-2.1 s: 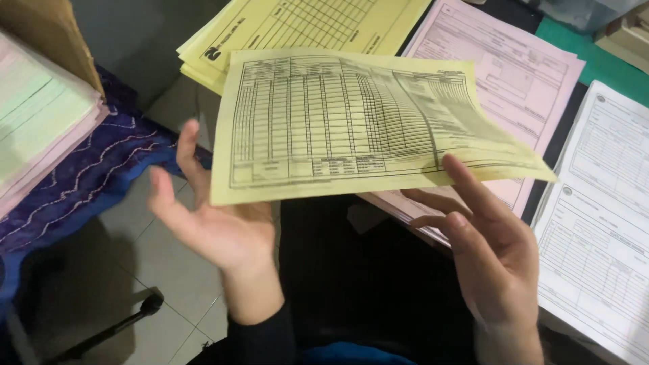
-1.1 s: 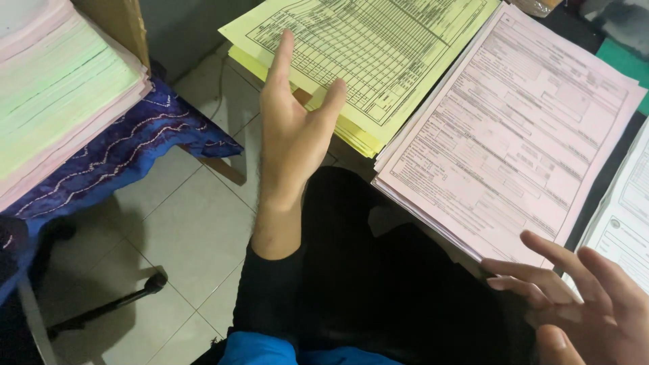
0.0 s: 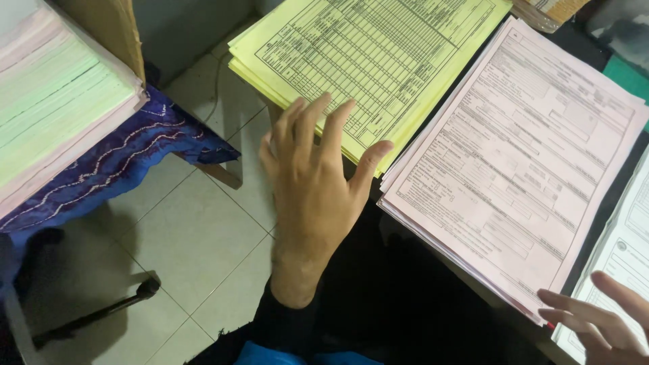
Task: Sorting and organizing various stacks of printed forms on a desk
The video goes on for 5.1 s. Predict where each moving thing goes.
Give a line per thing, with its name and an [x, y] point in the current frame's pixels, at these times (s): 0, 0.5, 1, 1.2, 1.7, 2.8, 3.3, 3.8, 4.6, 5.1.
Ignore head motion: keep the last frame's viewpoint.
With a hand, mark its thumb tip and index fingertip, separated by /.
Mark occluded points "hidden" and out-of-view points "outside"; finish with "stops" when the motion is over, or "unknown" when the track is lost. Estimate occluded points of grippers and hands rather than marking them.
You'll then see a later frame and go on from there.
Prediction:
left hand: [388, 146]/[349, 105] [557, 280]/[556, 225] outside outside outside outside outside outside outside outside

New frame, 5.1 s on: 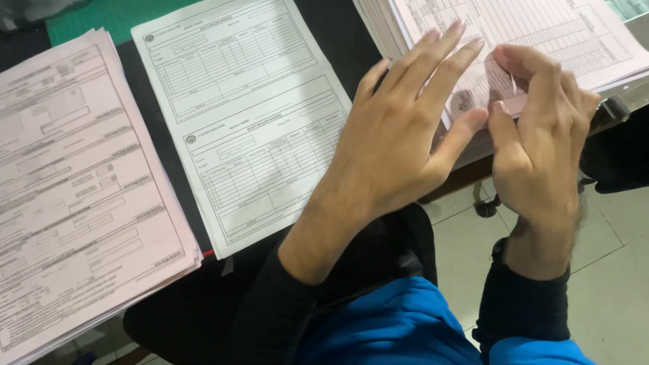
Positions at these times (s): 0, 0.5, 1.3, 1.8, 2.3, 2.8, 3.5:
pink form with lined table: [512, 30] [511, 17] [472, 32] [122, 133] outside outside outside
left hand: [479, 116]/[478, 41] [483, 95]/[474, 40] [483, 92]/[483, 122] [93, 211]/[81, 247] outside outside [54, 330]/[51, 301]
right hand: [497, 116]/[503, 57] [497, 105]/[512, 51] [542, 117]/[540, 117] [316, 188]/[279, 185] [90, 255]/[54, 278] [107, 270]/[49, 286] [39, 337]/outside

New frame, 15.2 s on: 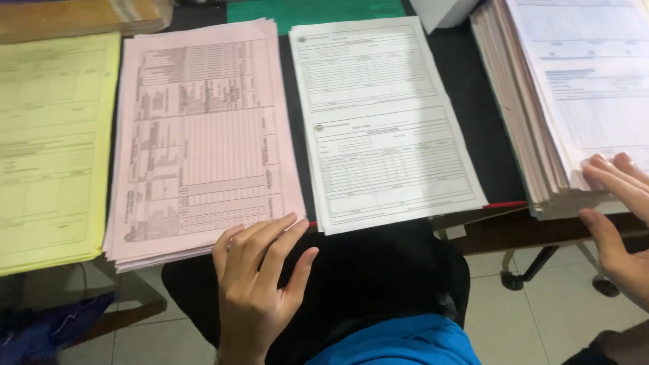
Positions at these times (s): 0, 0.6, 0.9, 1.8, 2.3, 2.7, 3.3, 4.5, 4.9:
bluish-pink form with two tables: [588, 66] [611, 88] [623, 91] [618, 88] [558, 126] [448, 140] [262, 127] [206, 130] [206, 130]
left hand: [314, 244]/[303, 227] [347, 260]/[342, 246] [355, 261]/[348, 247] [370, 250]/[366, 237] [443, 238]/[456, 205] [399, 221]/[400, 215] [165, 233]/[175, 222] [227, 249]/[238, 219] [277, 242]/[291, 221]
right hand: [586, 207]/[589, 162] [625, 209]/[621, 184] [634, 188]/[618, 180] outside [506, 237]/[503, 237] [442, 246]/[443, 239] [328, 209]/[302, 219] unknown

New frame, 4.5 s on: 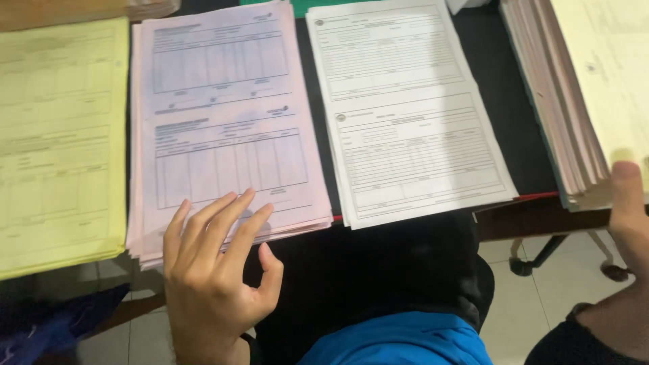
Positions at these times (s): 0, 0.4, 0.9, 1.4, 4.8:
yellow form with faint print: [613, 71] [613, 71] outside [633, 101] [86, 165]
left hand: [260, 244]/[269, 213] [311, 236]/[324, 214] [309, 246]/[325, 227] [337, 261]/[344, 238] [303, 243]/[284, 215]

